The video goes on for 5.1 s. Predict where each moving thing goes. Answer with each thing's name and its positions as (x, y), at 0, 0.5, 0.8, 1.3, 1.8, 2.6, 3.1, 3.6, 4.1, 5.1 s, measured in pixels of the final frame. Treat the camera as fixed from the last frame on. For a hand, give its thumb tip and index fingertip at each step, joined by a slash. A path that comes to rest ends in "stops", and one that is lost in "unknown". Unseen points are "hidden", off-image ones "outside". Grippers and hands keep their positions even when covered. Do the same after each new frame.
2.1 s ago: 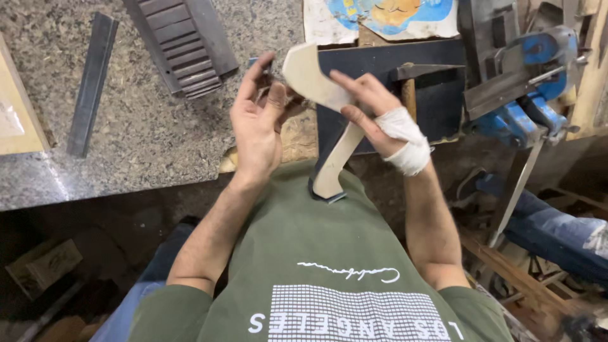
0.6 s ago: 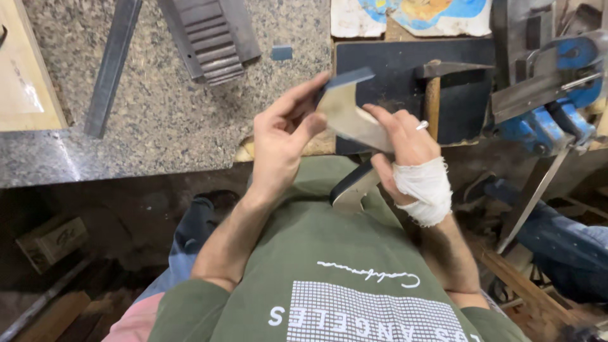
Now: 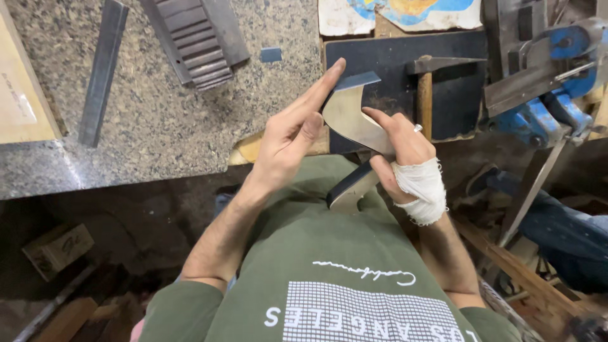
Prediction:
curved plywood template: (371, 139) (373, 138) (377, 125) (318, 123) (190, 177) (207, 178) (218, 178) (231, 158) (228, 158) (237, 165)
bent steel strip: (355, 175) (357, 174) (357, 160) (306, 98) (180, 169) (211, 195) (207, 145) (211, 137) (208, 138) (218, 140)
small blue steel piece: (271, 55) (271, 55) (271, 55) (271, 55) (271, 55) (212, 139) (194, 128) (210, 128) (213, 133) (219, 132)
left hand: (324, 120)/(332, 77) (327, 115)/(329, 86) (342, 102)/(328, 50) (299, 53)/(291, 36) (193, 140)/(181, 147) (213, 149)/(201, 165) (211, 143)/(204, 157) (208, 134)/(203, 148) (210, 132)/(203, 146) (216, 136)/(210, 150)
right hand: (380, 156)/(369, 111) (381, 154)/(372, 108) (376, 136)/(373, 86) (315, 112)/(327, 56) (292, 76)/(296, 55) (237, 141)/(234, 133) (224, 141)/(212, 130) (240, 145)/(225, 133) (238, 146)/(228, 138) (249, 148)/(230, 136)

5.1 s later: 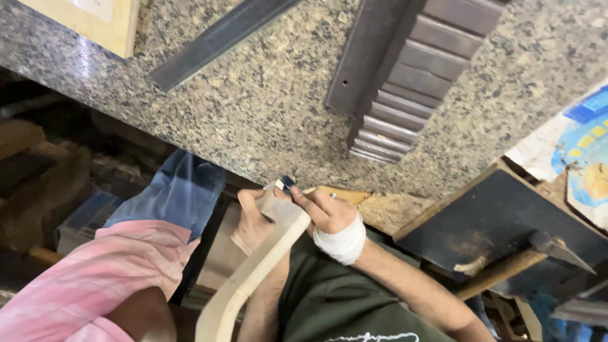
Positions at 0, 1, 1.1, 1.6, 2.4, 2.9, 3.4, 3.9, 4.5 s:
curved plywood template: (283, 233) outside outside (259, 227) (214, 244) (187, 232) (218, 200) (199, 205) (193, 207)
bent steel strip: (279, 185) outside outside (252, 221) (206, 258) (188, 242) (212, 222) (198, 223) (196, 223)
small blue steel piece: (288, 181) (364, 258) (380, 274) (380, 274) (380, 274) (378, 152) (374, 154) (381, 156) (260, 211)
left hand: (280, 180)/(262, 189) outside outside (330, 257)/(302, 201) (282, 238)/(263, 227) (231, 199)/(205, 204) (231, 187)/(213, 199) (224, 194)/(208, 199) (223, 193)/(203, 195)
right hand: (302, 212)/(294, 191) (354, 297)/(330, 220) (340, 279)/(311, 223) (348, 211)/(346, 182) (290, 241)/(294, 222) (372, 136)/(387, 123) (379, 144)/(387, 132) (386, 133)/(390, 127) (244, 198)/(244, 185)

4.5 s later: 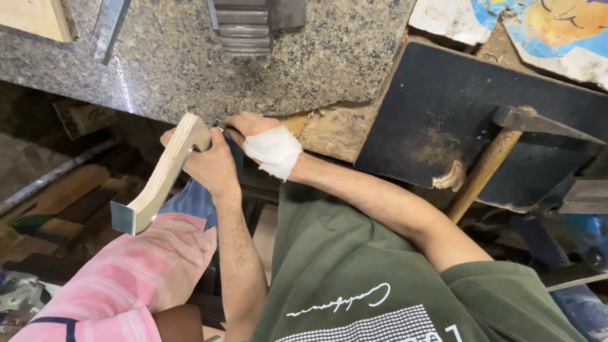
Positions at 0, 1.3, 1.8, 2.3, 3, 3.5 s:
curved plywood template: (182, 141) (185, 131) (186, 133) (204, 104) (455, 134) (435, 145)
bent steel strip: (188, 155) (190, 143) (191, 145) (191, 126) (367, 138) (337, 174)
small blue steel piece: (222, 125) (226, 120) (226, 124) (339, 76) (398, 83) (398, 83)
left hand: (210, 130)/(187, 128) (210, 123)/(185, 120) (212, 124)/(190, 124) (237, 132)/(222, 124) (357, 147)/(356, 141) (323, 176)/(325, 173)
right hand: (231, 135)/(230, 124) (238, 141)/(228, 123) (236, 141)/(228, 128) (343, 88)/(346, 63) (462, 139)/(483, 117) (434, 77)/(436, 61)

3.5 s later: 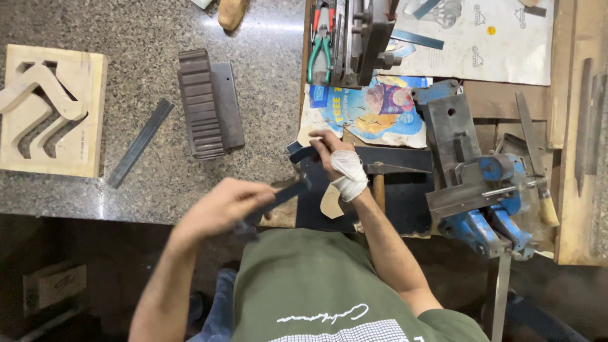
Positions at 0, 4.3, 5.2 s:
curved plywood template: (333, 176) (280, 189) (280, 189)
bent steel strip: (277, 198) (247, 86) (289, 81)
left hand: (269, 198)/(272, 202) (242, 37)/(248, 24) (307, 133)/(307, 144)
right hand: (314, 142)/(313, 136) (319, 194)/(315, 152) (315, 148)/(310, 139)

